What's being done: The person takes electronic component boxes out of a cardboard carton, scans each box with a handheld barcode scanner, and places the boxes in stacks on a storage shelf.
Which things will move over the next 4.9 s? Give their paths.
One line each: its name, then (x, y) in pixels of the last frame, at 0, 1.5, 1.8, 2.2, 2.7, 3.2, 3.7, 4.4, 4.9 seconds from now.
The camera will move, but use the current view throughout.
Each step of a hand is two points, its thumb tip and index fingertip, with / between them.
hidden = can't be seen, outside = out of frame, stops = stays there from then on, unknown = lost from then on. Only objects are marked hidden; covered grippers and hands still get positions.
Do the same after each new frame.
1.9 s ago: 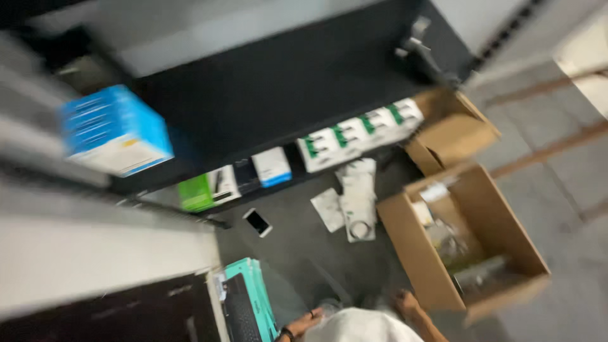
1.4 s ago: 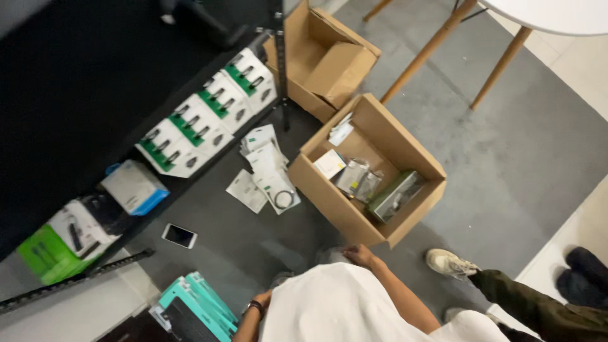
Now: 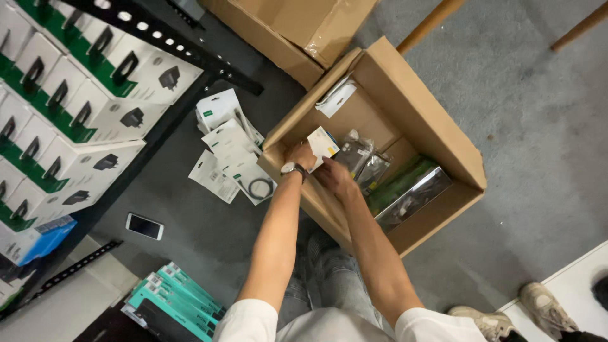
white and blue charger box: (322, 145) (101, 337) outside outside outside outside outside outside outside
left hand: (314, 155)/(309, 144) outside/(79, 332) outside outside outside outside outside outside outside
right hand: (320, 158)/(318, 161) outside/(125, 314) outside outside outside outside outside outside outside

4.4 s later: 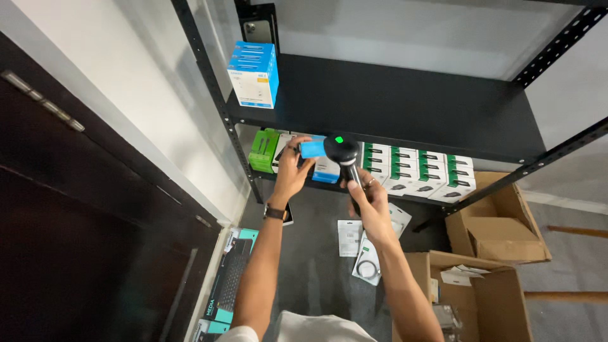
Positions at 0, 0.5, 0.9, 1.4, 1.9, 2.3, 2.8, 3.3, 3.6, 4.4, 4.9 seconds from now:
white and blue charger box: (314, 148) (303, 143) (298, 147) (299, 148) (299, 150) (301, 162) (301, 165) (301, 159) (305, 147) (260, 105) (292, 101)
black handheld barcode scanner: (347, 165) (340, 161) (334, 166) (334, 170) (348, 165) (465, 113) (474, 111) stops
left hand: (316, 155)/(310, 139) (304, 148)/(297, 135) (300, 151)/(292, 139) (297, 153)/(290, 140) (297, 157)/(289, 143) (296, 172)/(290, 155) (297, 175)/(290, 156) (295, 170)/(290, 154) (296, 159)/(295, 153) (258, 126)/(237, 108) (277, 127)/(258, 105)
right hand: (350, 185)/(345, 174) (345, 177)/(336, 171) (340, 183)/(331, 177) (340, 188)/(330, 181) (356, 183)/(352, 172) (452, 122)/(470, 116) (461, 122)/(485, 121) (456, 128)/(492, 110) (397, 125)/(405, 117) (263, 122)/(280, 100) (292, 119)/(307, 99)

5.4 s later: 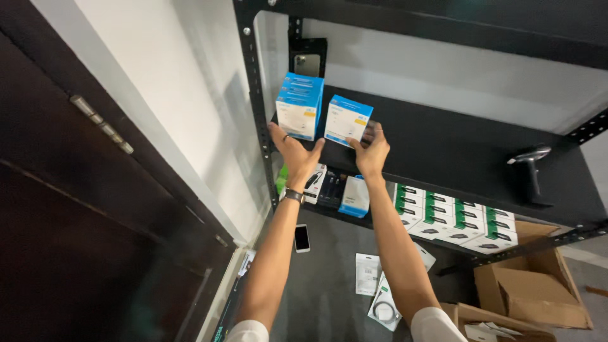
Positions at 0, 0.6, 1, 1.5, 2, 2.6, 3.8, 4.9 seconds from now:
white and blue charger box: (347, 122) (343, 122) (346, 111) stops
left hand: (324, 143)/(276, 123) (316, 137)/(272, 118) (315, 138)/(272, 119) (316, 138)/(271, 117) (323, 153)/(273, 130) (320, 179)/(266, 161) outside outside
right hand: (346, 139)/(366, 122) (342, 138)/(358, 121) (346, 128)/(364, 112) (348, 123)/(364, 104) (345, 121)/(361, 103) (345, 126)/(363, 105) outside outside

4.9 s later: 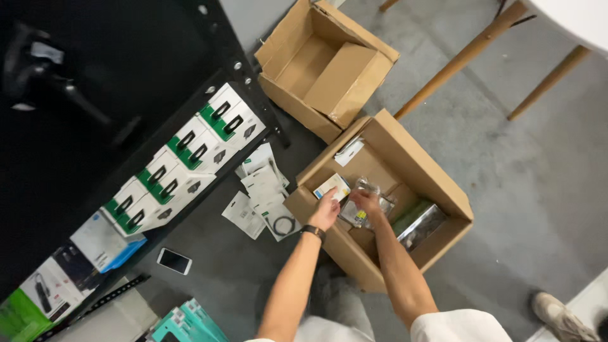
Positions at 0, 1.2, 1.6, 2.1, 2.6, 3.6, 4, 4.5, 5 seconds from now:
white and blue charger box: (332, 188) (362, 193) (275, 227) outside outside outside outside (118, 330) outside
left hand: (342, 185)/(340, 193) (307, 193)/(305, 191) (253, 238)/(250, 225) outside outside outside outside outside outside
right hand: (354, 192)/(351, 191) (383, 188)/(388, 189) (287, 211)/(292, 203) outside outside outside outside (124, 314)/(100, 288) (93, 327)/(81, 291)

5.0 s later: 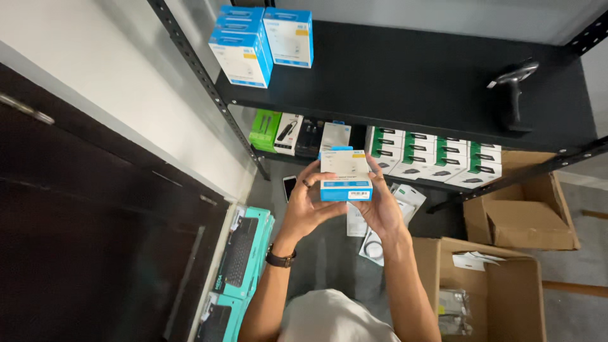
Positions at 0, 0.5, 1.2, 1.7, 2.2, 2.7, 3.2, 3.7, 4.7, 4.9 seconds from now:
white and blue charger box: (345, 175) (326, 160) (320, 154) (314, 124) (310, 119) (308, 119) (308, 119) (306, 120) (305, 127) (312, 120)
black handheld barcode scanner: (513, 90) (513, 90) (471, 104) (352, 169) (339, 159) (340, 152) (342, 159) (409, 119) (481, 79) (481, 79)
left hand: (342, 200)/(333, 176) (327, 181)/(316, 157) (322, 173)/(312, 148) (317, 138)/(304, 115) (314, 133)/(301, 111) (313, 134)/(297, 110) (312, 133)/(298, 112) (312, 135)/(298, 114) (309, 147)/(297, 122) (316, 147)/(304, 128)
right hand: (371, 174)/(368, 156) (431, 115)/(427, 110) (449, 132)/(468, 112) (350, 194)/(348, 182) (342, 176)/(331, 167) (343, 172)/(332, 162) (346, 180)/(334, 170) (403, 134)/(407, 131) (465, 87)/(510, 62) (405, 99)/(405, 91)

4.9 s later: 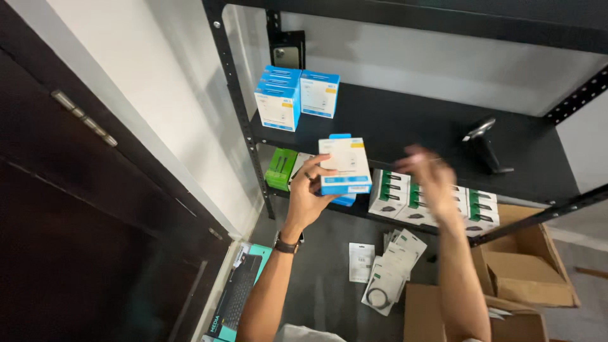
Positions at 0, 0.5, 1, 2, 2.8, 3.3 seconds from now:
white and blue charger box: (344, 165) (342, 121) (329, 107) (326, 102) (313, 121) (313, 121)
left hand: (344, 189)/(334, 172) (329, 183)/(326, 150) (332, 165)/(325, 138) (324, 179)/(323, 155) (309, 290)/(311, 277) outside
right hand: (424, 153)/(422, 147) (343, 138)/(359, 121) (334, 125)/(349, 110) (332, 121)/(351, 108) (353, 310)/(346, 302) outside

